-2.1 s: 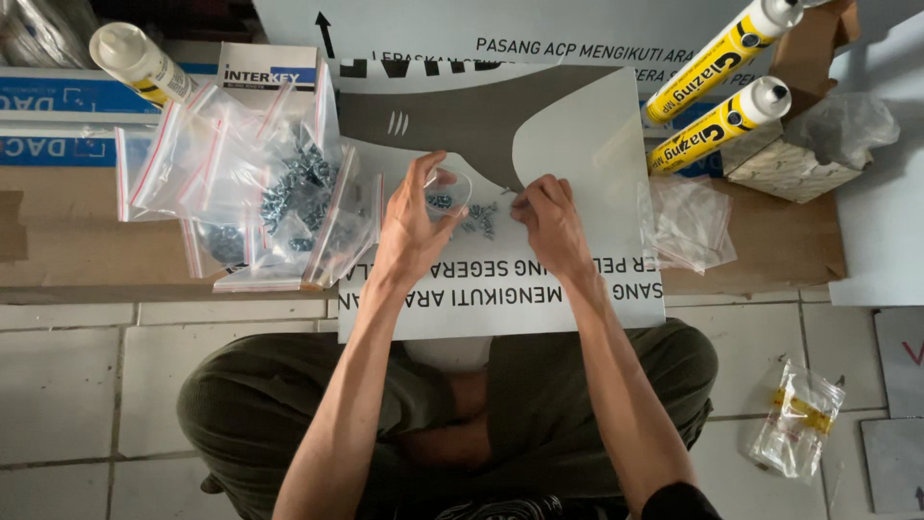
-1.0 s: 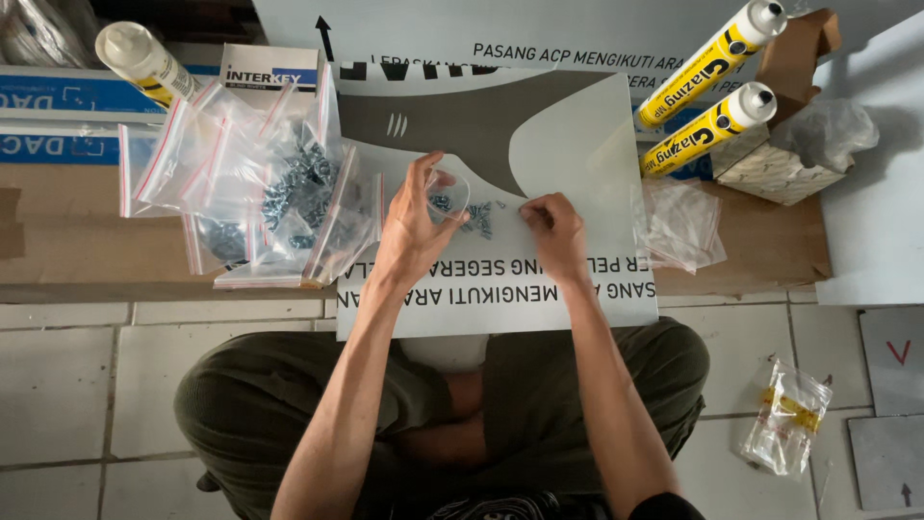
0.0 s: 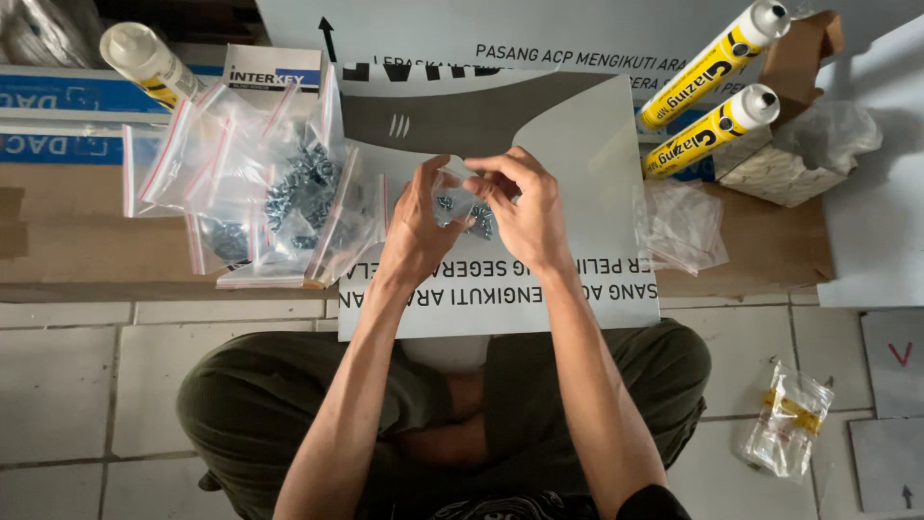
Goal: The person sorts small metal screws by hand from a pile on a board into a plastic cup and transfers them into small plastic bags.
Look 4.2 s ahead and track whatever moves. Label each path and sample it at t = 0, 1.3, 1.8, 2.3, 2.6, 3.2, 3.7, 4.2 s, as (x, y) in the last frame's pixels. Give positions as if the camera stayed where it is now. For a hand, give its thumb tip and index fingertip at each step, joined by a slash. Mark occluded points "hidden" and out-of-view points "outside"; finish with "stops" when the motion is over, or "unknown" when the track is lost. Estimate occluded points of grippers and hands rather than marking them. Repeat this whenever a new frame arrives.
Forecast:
small zip bag with screws: (450, 201) (451, 204) (455, 205) (440, 206) (440, 210) (440, 217) (441, 221) (465, 220)
left hand: (471, 225)/(447, 158) (466, 231)/(428, 157) (474, 223)/(439, 159) (451, 224)/(429, 161) (451, 220)/(429, 169) (417, 202)/(420, 210) (425, 208)/(425, 217) (456, 203)/(449, 205)
right hand: (464, 179)/(466, 169) (505, 204)/(504, 188) (479, 184)/(482, 174) (465, 222)/(464, 198) (452, 229)/(449, 198) (448, 209)/(449, 195) (439, 199)/(446, 205) (464, 195)/(471, 202)

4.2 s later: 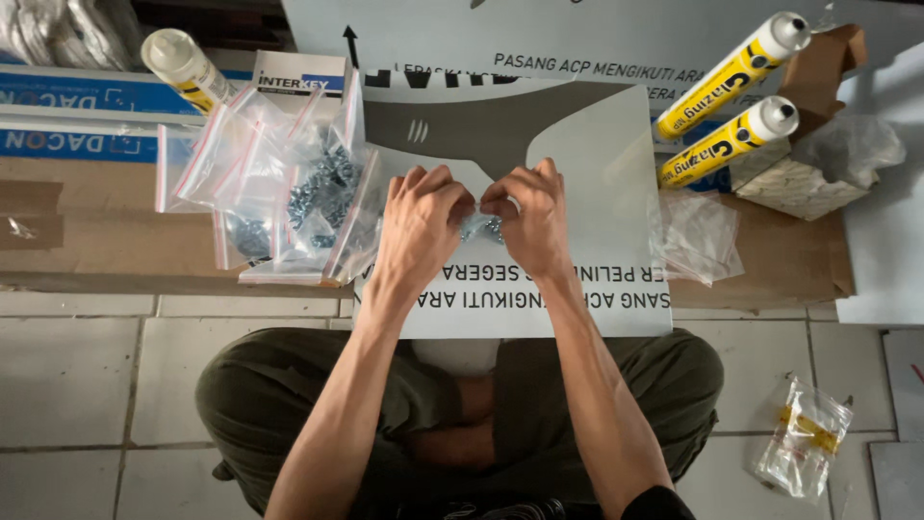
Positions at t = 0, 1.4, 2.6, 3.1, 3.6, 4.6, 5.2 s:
small zip bag with screws: (479, 224) (287, 165) stops
open cardboard screw box: (801, 168) (801, 168) (548, 70) (552, 72) (559, 145) (474, 190) (463, 169)
crumpled clear plastic liner bag: (856, 149) (856, 149) (856, 149) (585, 40) (623, 116) (526, 191) (590, 165)
left hand: (472, 206)/(465, 208) (265, 138)/(235, 105) (351, 369)/(347, 365) (345, 374)/(341, 367) (438, 257)/(420, 212) (474, 224)/(426, 171) (472, 213)/(413, 123)
right hand: (480, 199)/(486, 206) (698, 274)/(695, 266) (513, 116)/(576, 73) (532, 108)/(600, 84) (530, 224)/(628, 208) (555, 184)/(556, 171) (638, 143)/(643, 138)

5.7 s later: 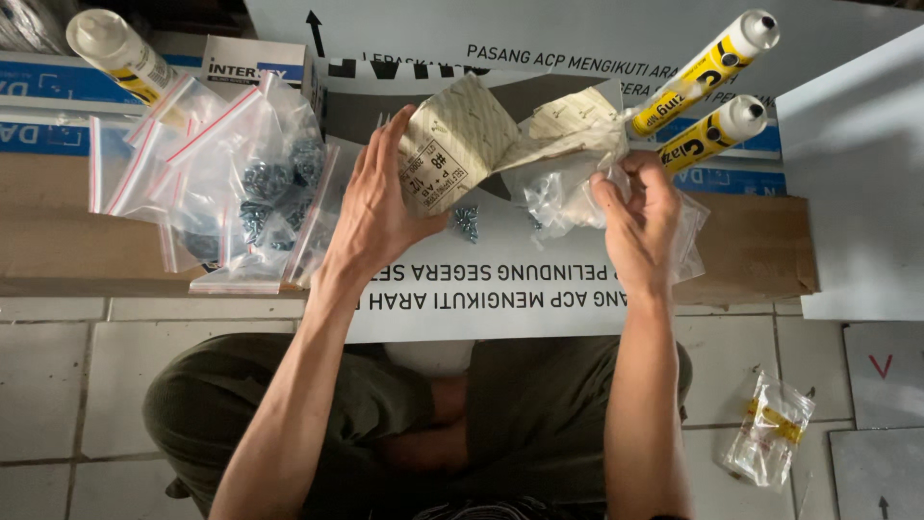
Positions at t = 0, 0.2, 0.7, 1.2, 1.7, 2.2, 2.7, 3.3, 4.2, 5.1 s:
open cardboard screw box: (459, 144) (460, 143) (465, 140) (442, 144) (453, 164) (453, 171) (470, 182) (495, 210) (484, 212) (488, 204)
crumpled clear plastic liner bag: (575, 191) (566, 205) (568, 229) (593, 193) (485, 158) (485, 185) (511, 180) (515, 190) (504, 181) (520, 206)
left hand: (439, 216)/(404, 104) (439, 216)/(409, 111) (447, 214)/(411, 124) (436, 158)/(379, 126) (425, 160)/(414, 169) (445, 165)/(415, 163) (444, 186)/(432, 168) (453, 199)/(452, 150) (458, 211)/(439, 171) (462, 217)/(416, 169)
right hand: (599, 178)/(613, 172) (594, 190)/(604, 182) (587, 197)/(591, 186) (632, 171)/(641, 169) (512, 154)/(513, 120) (501, 163)/(482, 158) (505, 140)/(486, 110) (509, 130)/(514, 105) (538, 204)/(528, 209) (522, 218)/(522, 148)

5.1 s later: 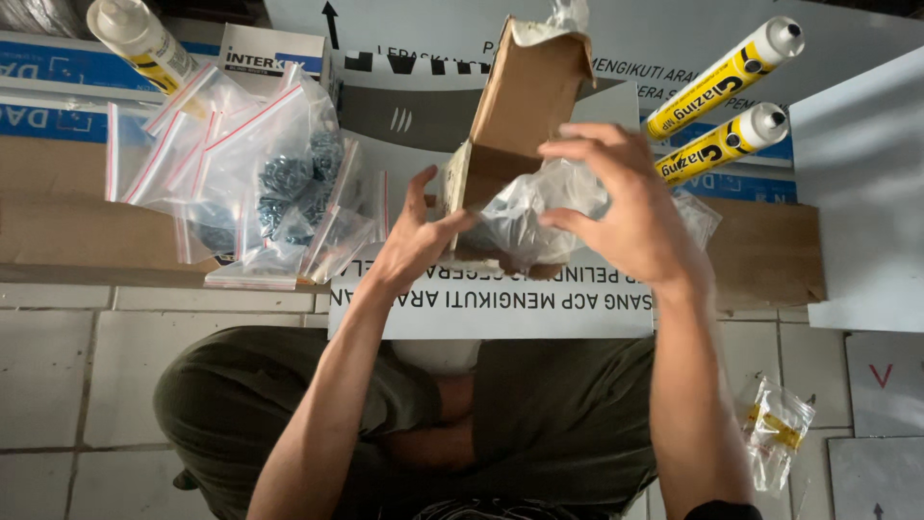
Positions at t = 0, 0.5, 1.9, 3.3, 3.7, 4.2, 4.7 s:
open cardboard screw box: (505, 205) (490, 118) (499, 128) (449, 82) (450, 92) (456, 90) (451, 84)
crumpled clear plastic liner bag: (541, 209) (516, 171) (530, 207) (568, 177) (557, 194) (567, 200) (586, 172)
left hand: (481, 218)/(432, 168) (494, 176)/(435, 72) (477, 175)/(458, 70) (463, 147)/(384, 41) (461, 154)/(386, 51) (461, 157)/(393, 55) (460, 160)/(387, 60)
right hand: (543, 221)/(546, 151) (483, 216)/(523, 166) (542, 189)/(540, 188) (569, 177)/(571, 173) (550, 215)/(541, 202) (552, 216)/(564, 189) (588, 216)/(597, 223)

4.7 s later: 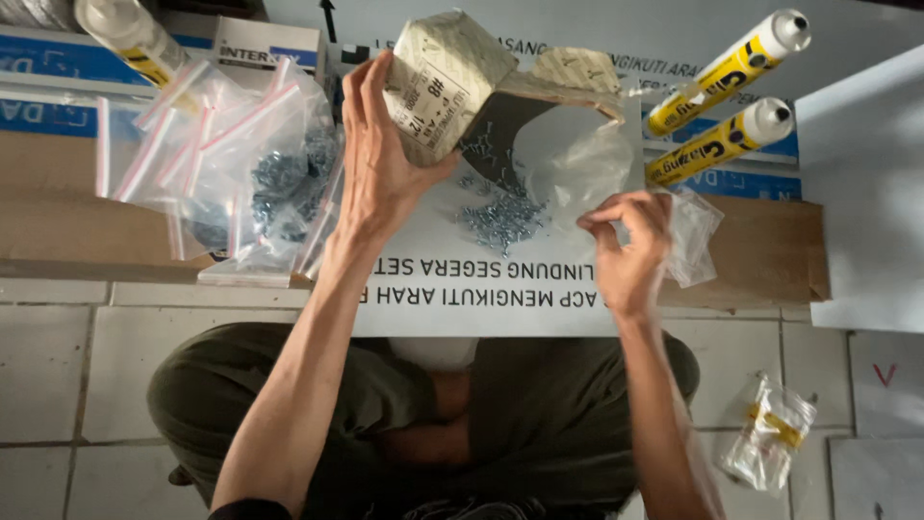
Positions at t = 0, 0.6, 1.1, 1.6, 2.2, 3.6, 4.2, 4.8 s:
open cardboard screw box: (448, 84) (449, 98) (452, 100) (437, 98) (443, 102) (533, 188) (755, 191) (802, 163)
crumpled clear plastic liner bag: (585, 173) (593, 187) (596, 190) (605, 200) (653, 193) (567, 205) (831, 198) (829, 141)
left hand: (458, 160)/(383, 60) (461, 163)/(383, 65) (460, 165)/(386, 72) (451, 157)/(369, 70) (452, 156)/(374, 74) (511, 196)/(465, 162) (608, 223)/(560, 137) (448, 277)/(453, 273)
right hand: (587, 218)/(596, 225) (573, 229)/(581, 255) (567, 232)/(581, 262) (637, 232)/(647, 218) (618, 222)/(625, 226) (574, 221)/(568, 198) (713, 305)/(756, 295) (813, 194)/(825, 153)

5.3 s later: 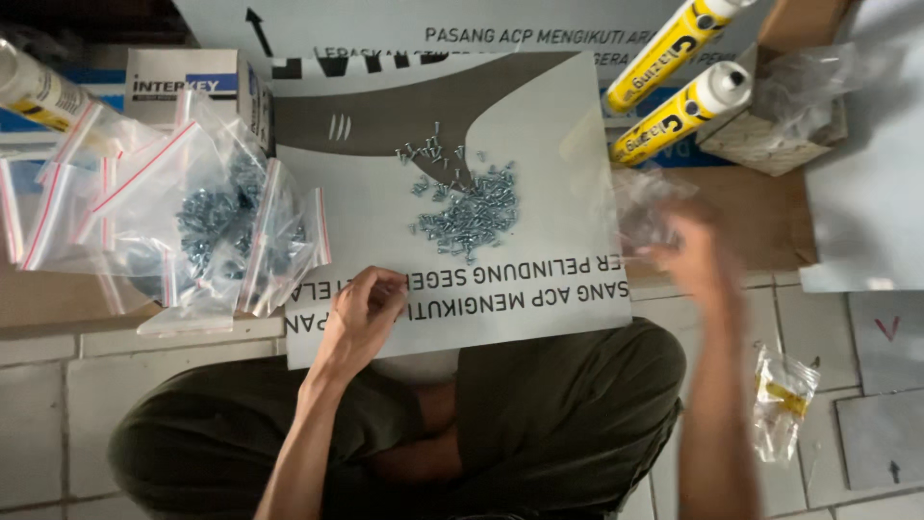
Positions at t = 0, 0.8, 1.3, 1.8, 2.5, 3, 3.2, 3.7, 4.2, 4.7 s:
bunch of empty zip bags: (650, 209) (633, 199) (676, 211) (646, 237) stops
small empty zip bag: hidden hidden (563, 221) (544, 254) (496, 265) (490, 313) (476, 296) (474, 314) (404, 264) (393, 250)
left hand: (402, 293)/(408, 289) (458, 269)/(452, 238) (531, 236)/(537, 232) (534, 273)/(520, 279) (513, 300)/(508, 291) (476, 314)/(480, 313) (475, 349)/(475, 317) (463, 331)/(467, 289) (415, 283)/(397, 229) (416, 267)/(381, 200)
right hand: (645, 241)/(666, 205) (640, 246)/(641, 234) (674, 219)/(684, 216) (526, 278)/(540, 262) (507, 293)/(537, 282) (505, 311)/(494, 316) (497, 308)/(513, 292) (460, 330)/(462, 296) (503, 228)/(505, 229) (511, 228)/(510, 230)

